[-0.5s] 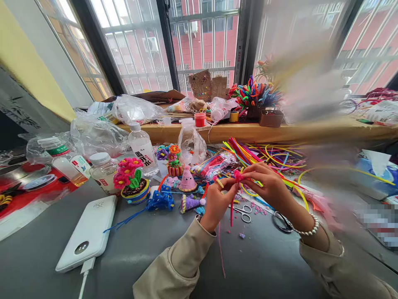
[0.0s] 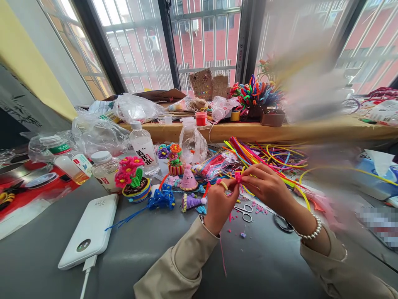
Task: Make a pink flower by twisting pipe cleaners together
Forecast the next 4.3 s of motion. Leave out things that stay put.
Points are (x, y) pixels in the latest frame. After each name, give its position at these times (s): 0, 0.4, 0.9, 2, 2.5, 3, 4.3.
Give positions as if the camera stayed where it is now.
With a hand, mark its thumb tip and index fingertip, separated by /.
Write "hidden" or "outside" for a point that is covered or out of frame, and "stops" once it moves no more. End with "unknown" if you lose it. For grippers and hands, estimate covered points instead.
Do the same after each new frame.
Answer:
left hand: (239, 186)/(239, 184) (240, 187)/(243, 188) (243, 188)/(246, 189) (246, 188)/(245, 190) (246, 190)/(249, 187) (246, 189)/(245, 191) (244, 189)/(237, 190)
right hand: (242, 184)/(240, 182) (246, 185)/(243, 184) (248, 185)/(244, 184) (252, 187)/(246, 185) (250, 188)/(246, 189) (251, 189)/(245, 188) (242, 189)/(239, 189)

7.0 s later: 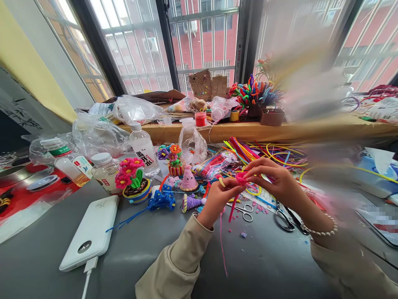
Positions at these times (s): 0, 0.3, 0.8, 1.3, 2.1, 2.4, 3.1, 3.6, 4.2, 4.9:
hot pink pipe cleaner flower: (241, 179) (237, 176) (239, 178) (237, 177) (233, 174) (243, 179) (236, 169) (232, 171) (197, 161) (209, 163)
light pink flower with yellow center and thin stem: (223, 245) (223, 245) (223, 245) (223, 245) (223, 245) (223, 245) (223, 245) (223, 245) (223, 245) (230, 177)
left hand: (245, 188)/(244, 187) (241, 183)/(243, 184) (238, 184)/(241, 184) (235, 181)/(238, 180) (240, 184)/(240, 183) (241, 186)/(241, 185) (236, 180)/(236, 188) (233, 178)/(233, 175) (204, 165)/(202, 163) (209, 169)/(209, 167)
right hand: (250, 179)/(247, 179) (245, 181)/(240, 177) (244, 184)/(241, 177) (244, 185)/(237, 180) (236, 187)/(240, 191) (235, 188)/(234, 191) (232, 196)/(238, 200) (231, 196)/(235, 201) (242, 197)/(245, 202) (231, 188)/(232, 192)

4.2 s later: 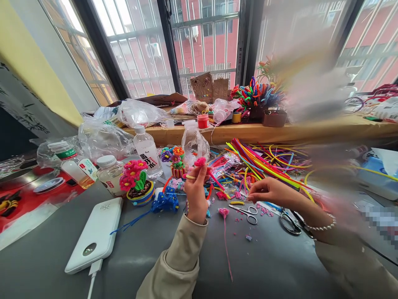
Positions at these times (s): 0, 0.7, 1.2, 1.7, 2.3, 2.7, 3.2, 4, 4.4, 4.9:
hot pink pipe cleaner flower: (200, 163) (212, 164) (233, 183) (235, 183) (234, 182) (237, 183) (234, 181) (236, 186) (241, 179) (241, 183)
light pink flower with yellow center and thin stem: (225, 237) (235, 179) (247, 180) (247, 178) hidden hidden hidden hidden hidden hidden
left hand: (207, 167)/(205, 164) (213, 171)/(213, 168) (234, 184)/(238, 181) (233, 184)/(235, 183) (227, 181)/(230, 179) (231, 181)/(236, 177) (237, 181)/(238, 176) (234, 177)/(243, 188) (242, 186)/(246, 191) (246, 191)/(239, 198)
right hand: (246, 199)/(249, 204) (235, 189)/(236, 194) (244, 187)/(243, 188) (244, 184)/(244, 186) (236, 190)/(236, 194) (242, 184)/(241, 188) (244, 182)/(242, 185) (247, 193)/(241, 193) (251, 182)/(250, 183) (252, 185)/(249, 184)

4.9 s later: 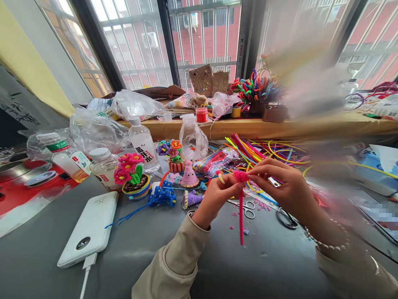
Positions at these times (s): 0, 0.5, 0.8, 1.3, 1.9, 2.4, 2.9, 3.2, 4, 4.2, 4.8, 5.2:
left hand: (245, 185)/(237, 192) (244, 184)/(237, 191) (244, 182)/(238, 190) (243, 180)/(245, 185) (244, 182)/(242, 189) (243, 181)/(241, 188) (245, 183)/(242, 190) (245, 183)/(242, 189) stops

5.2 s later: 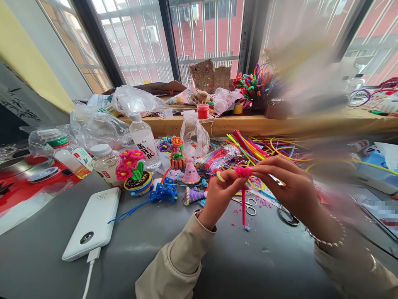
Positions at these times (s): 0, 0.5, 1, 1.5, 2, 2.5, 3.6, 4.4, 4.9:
right hand: (259, 176)/(249, 173) (259, 175)/(252, 172) (259, 180)/(251, 179) (258, 180)/(251, 180) (256, 177)/(251, 168) (255, 178)/(251, 179) (255, 177)/(248, 176) (257, 180)/(247, 178) (259, 181)/(250, 181)

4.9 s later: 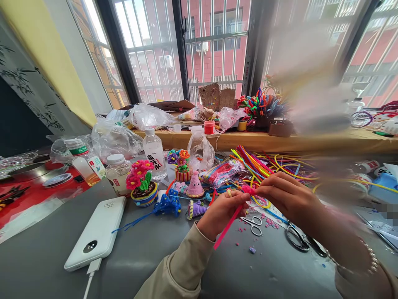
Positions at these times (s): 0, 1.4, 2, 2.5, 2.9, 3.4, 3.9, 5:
left hand: (248, 195)/(246, 201) (250, 200)/(251, 206) (251, 202)/(252, 205) (250, 200)/(252, 205) (255, 201)/(251, 206) (256, 203)/(250, 208) (256, 199)/(247, 205) (252, 197)/(256, 201)

